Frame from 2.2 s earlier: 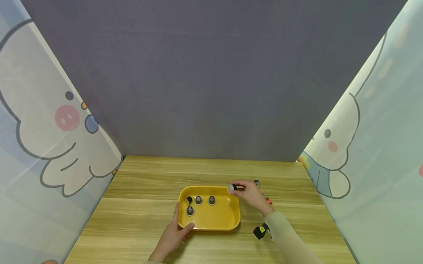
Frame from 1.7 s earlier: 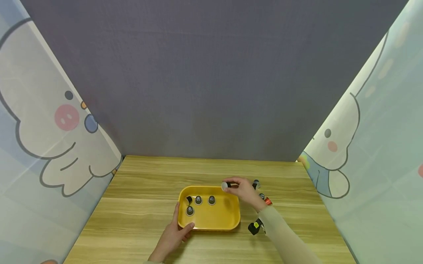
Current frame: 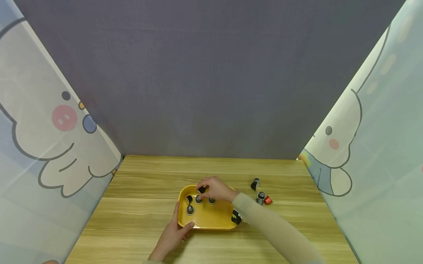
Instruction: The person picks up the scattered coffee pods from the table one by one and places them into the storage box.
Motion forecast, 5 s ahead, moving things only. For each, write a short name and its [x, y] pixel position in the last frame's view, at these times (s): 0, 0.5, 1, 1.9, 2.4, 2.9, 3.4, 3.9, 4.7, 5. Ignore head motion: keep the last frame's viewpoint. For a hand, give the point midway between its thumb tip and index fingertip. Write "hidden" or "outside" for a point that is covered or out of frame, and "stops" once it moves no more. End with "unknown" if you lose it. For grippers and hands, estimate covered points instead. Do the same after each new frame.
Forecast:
black coffee pod: [202, 190] [199, 196] [200, 208] stops
right hand: [195, 198] [193, 204] [192, 206] [197, 201] [213, 201] [233, 198] [247, 200] [261, 196] [269, 201] [268, 204]

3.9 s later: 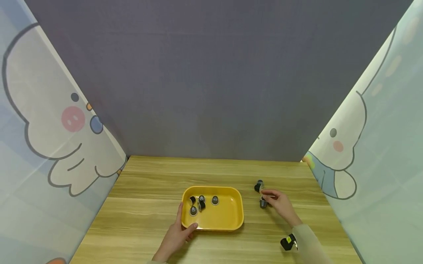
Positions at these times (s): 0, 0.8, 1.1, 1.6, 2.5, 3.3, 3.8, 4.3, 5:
right hand: [264, 197] [272, 203] [271, 206] [273, 209] [275, 210] [278, 207] [279, 204] [278, 201] [277, 200]

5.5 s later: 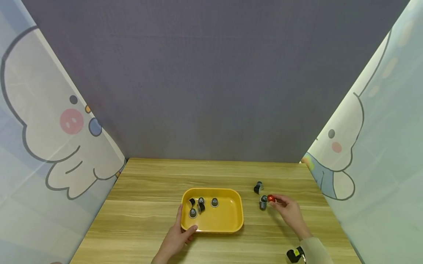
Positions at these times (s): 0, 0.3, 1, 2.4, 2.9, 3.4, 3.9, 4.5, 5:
red coffee pod: [271, 198] [267, 199] [257, 203] [235, 192] [225, 191] [215, 189] [207, 193] [217, 226] [217, 226]
right hand: [273, 203] [269, 205] [257, 208] [233, 197] [223, 195] [213, 195] [206, 196] [207, 196] [214, 193]

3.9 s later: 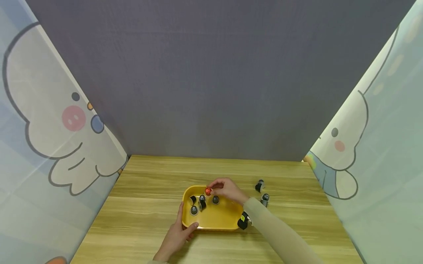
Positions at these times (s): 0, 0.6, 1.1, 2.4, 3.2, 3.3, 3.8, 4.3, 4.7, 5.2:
red coffee pod: [208, 191] [218, 224] stops
right hand: [208, 194] [209, 194] [215, 191] [257, 183] [268, 195] [268, 196] [266, 200] [267, 201] [269, 200] [271, 201]

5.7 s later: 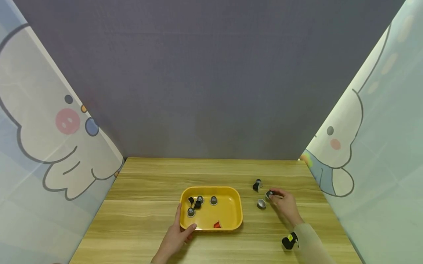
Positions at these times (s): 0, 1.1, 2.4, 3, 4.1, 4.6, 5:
black coffee pod: [269, 194] [256, 187] [225, 186] [214, 183] [201, 190] [195, 199] [192, 199]
right hand: [272, 196] [258, 190] [223, 189] [211, 185] [198, 193] [192, 203] [189, 203]

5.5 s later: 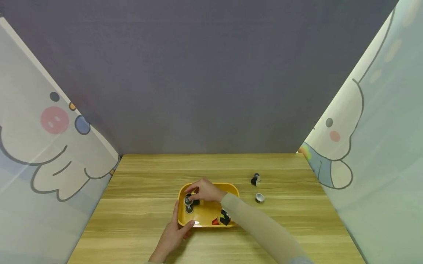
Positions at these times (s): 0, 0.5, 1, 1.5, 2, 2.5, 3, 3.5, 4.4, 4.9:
right hand: [184, 200] [185, 199] [194, 188] [210, 184] [226, 185] [247, 187] [258, 195] [259, 202] stops

